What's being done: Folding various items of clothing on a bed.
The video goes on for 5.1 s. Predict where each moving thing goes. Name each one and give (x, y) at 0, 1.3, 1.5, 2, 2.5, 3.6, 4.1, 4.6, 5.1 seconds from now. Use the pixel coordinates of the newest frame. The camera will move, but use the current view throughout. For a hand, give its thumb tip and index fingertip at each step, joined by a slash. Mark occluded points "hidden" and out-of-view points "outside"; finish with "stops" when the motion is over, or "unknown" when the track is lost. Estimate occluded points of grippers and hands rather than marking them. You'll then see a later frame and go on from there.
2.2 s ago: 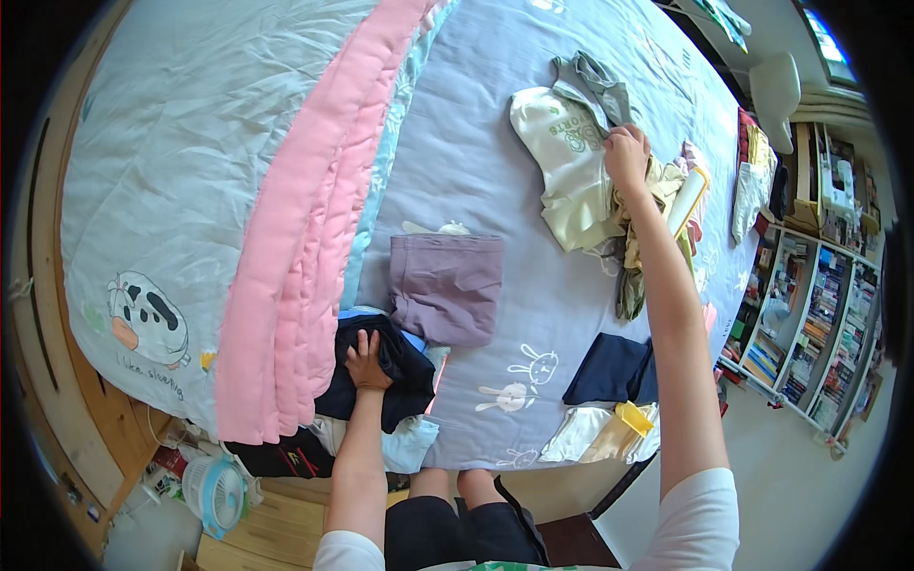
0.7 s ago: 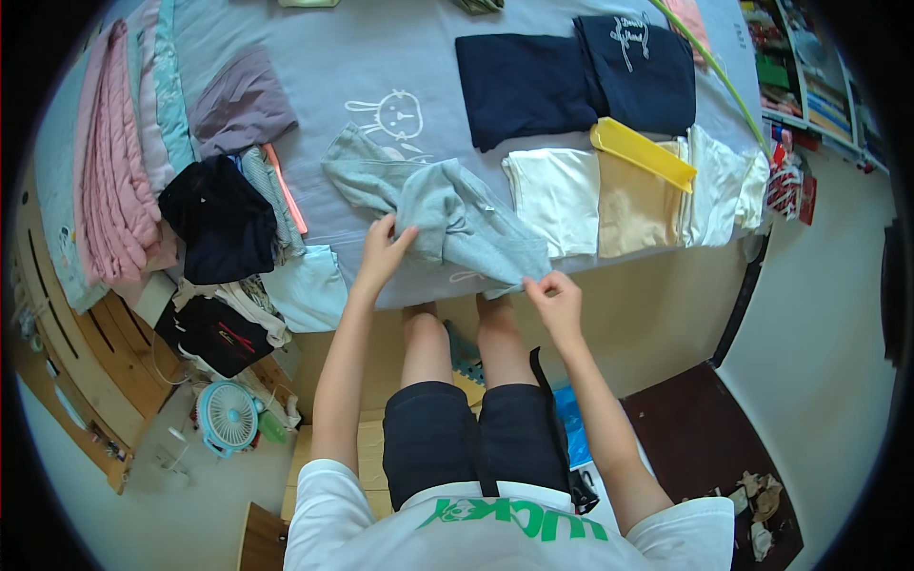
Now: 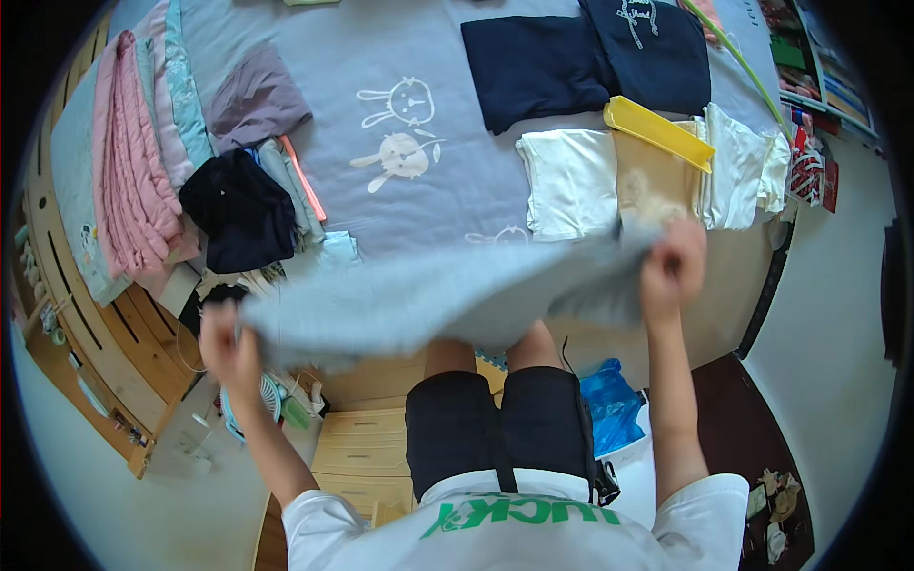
grey T-shirt: (443, 297) (462, 205) (460, 195) (453, 191) (459, 191) (452, 191) (460, 195) (438, 193) (431, 193)
left hand: (242, 314)/(237, 323) (433, 329)/(426, 327) (431, 315)/(418, 316) (349, 178)/(335, 166) (346, 197)/(336, 190) (340, 168)/(327, 157) (459, 172)/(458, 155) (507, 167)/(503, 171) (482, 162)/(485, 169)
right hand: (656, 232)/(657, 239) (550, 283)/(559, 280) (550, 274)/(559, 272) (531, 119)/(545, 103) (531, 118)/(539, 107) (537, 116)/(545, 111) (545, 148)/(553, 131) (524, 124)/(498, 109) (520, 119)/(526, 111)

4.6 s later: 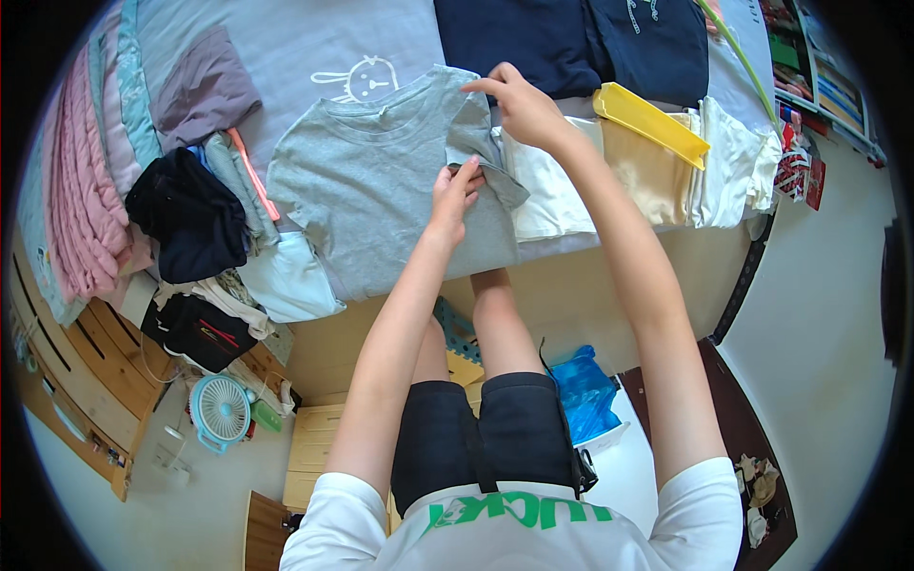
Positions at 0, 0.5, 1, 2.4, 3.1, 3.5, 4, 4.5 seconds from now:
left hand: (475, 159)/(471, 162) (448, 153)/(451, 159) (492, 210)/(485, 203) (519, 206)/(514, 227) (335, 240)/(313, 239) (342, 228)/(318, 222) (348, 248)/(339, 235) (361, 251)/(360, 244)
right hand: (496, 111)/(467, 94) (492, 106)/(498, 96) (492, 100)/(497, 88) (483, 159)/(453, 121) (378, 192)/(363, 164) (309, 219)/(280, 195) (338, 156)/(328, 142) (350, 165)/(361, 156)

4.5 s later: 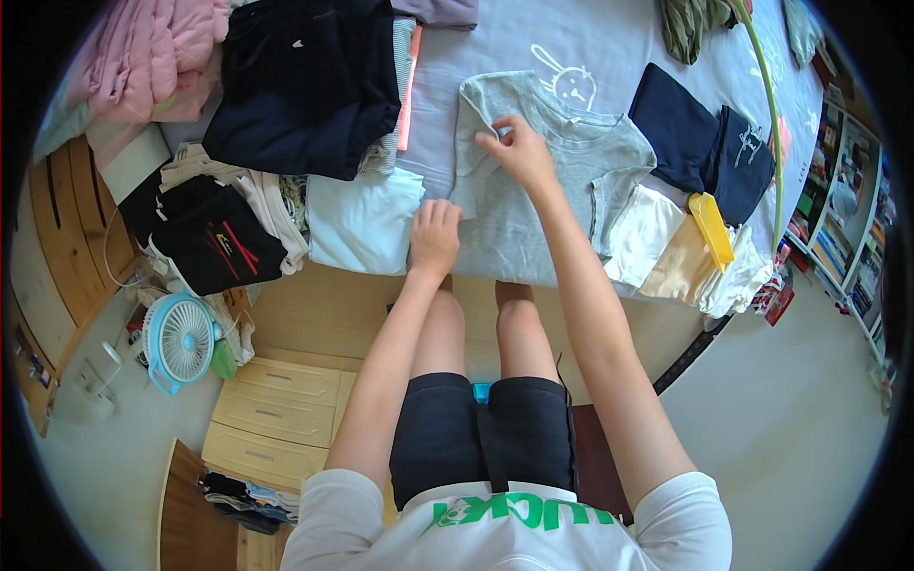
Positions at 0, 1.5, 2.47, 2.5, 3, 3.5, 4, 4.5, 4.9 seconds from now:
grey T-shirt: (543, 183) (546, 179) (518, 193) (518, 197) (515, 226) (506, 279) (521, 237) (521, 215) (509, 208)
left hand: (458, 222)/(462, 215) (468, 183)/(478, 149) (433, 277)/(418, 272) (433, 283)/(420, 278) (397, 324)/(399, 323) (398, 388)/(410, 384) (412, 312)/(423, 290) (426, 151)/(421, 157) (414, 153)/(403, 148)
right hand: (496, 138)/(502, 135) (513, 153)/(522, 134) (548, 302)/(551, 297) (550, 306)/(552, 301) (560, 347)/(562, 340) (581, 380)/(589, 371) (602, 311)/(597, 295) (616, 200)/(612, 207) (599, 207)/(630, 188)

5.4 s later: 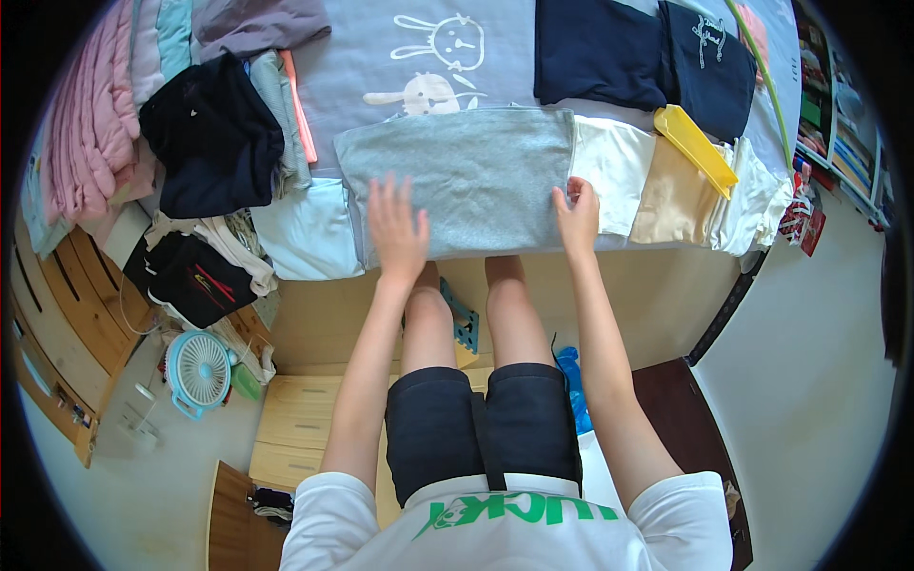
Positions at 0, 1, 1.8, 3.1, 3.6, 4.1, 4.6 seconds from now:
grey T-shirt: (460, 183) (446, 184) (421, 172) (457, 184) (445, 188) (442, 187) (436, 179)
left hand: (422, 211)/(405, 177) (507, 173)/(498, 138) (400, 172)/(402, 166) (454, 253)/(459, 254) (422, 246)/(436, 228) (379, 255)/(389, 241) (403, 241)/(419, 218)
right hand: (553, 192)/(574, 176) (525, 198)/(532, 170) (447, 250)/(436, 209) (492, 149)/(495, 117) (455, 147)/(454, 122) (450, 149)/(461, 123) (474, 137)/(491, 118)

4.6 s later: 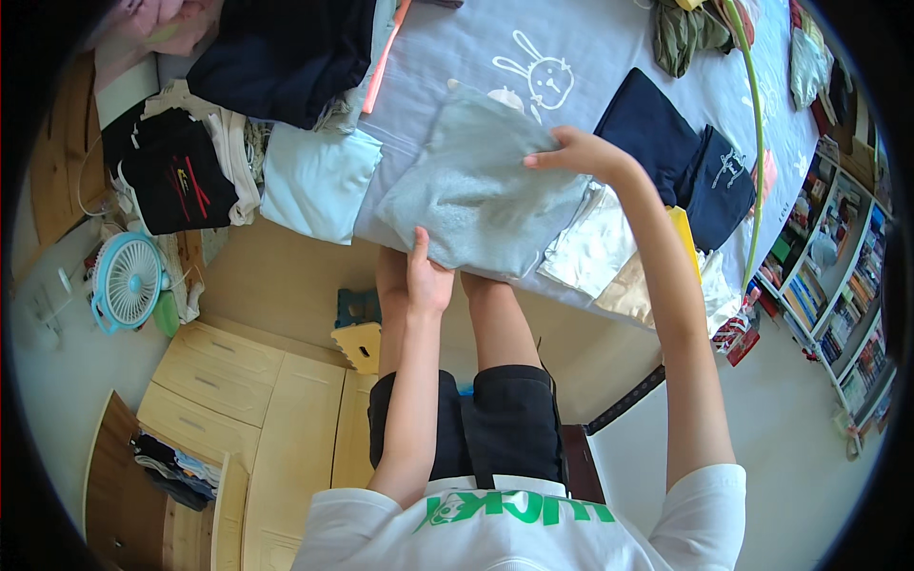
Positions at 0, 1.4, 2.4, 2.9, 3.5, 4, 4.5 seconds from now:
grey T-shirt: (483, 186) (515, 184) (498, 189) (502, 186) (494, 189) (496, 193) (472, 87)
left hand: (415, 229)/(431, 213) (456, 222)/(465, 216) (467, 186)/(460, 172) (443, 179)/(445, 178) (442, 187)/(456, 190) (451, 231)/(456, 208) (429, 161)/(429, 128)
right hand: (529, 165)/(541, 155) (526, 219)/(525, 206) (547, 180)/(557, 163) (535, 227)/(532, 229) (504, 232)/(493, 221) (572, 198)/(544, 175) (546, 76)/(524, 69)

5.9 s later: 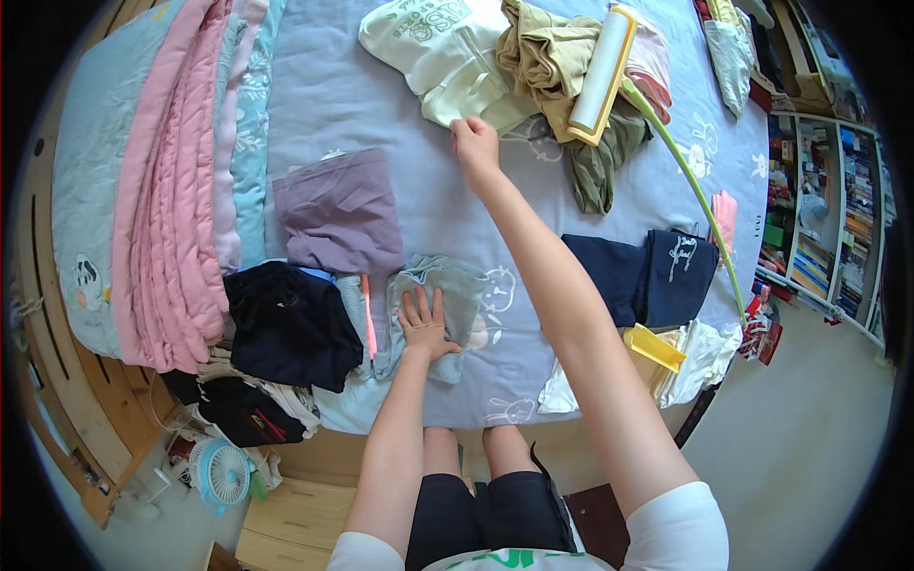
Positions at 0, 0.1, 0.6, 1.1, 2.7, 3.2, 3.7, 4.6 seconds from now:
right hand: (454, 122)/(454, 134) (450, 129)/(445, 143) (454, 121)/(466, 120) (530, 98)/(531, 109) unknown

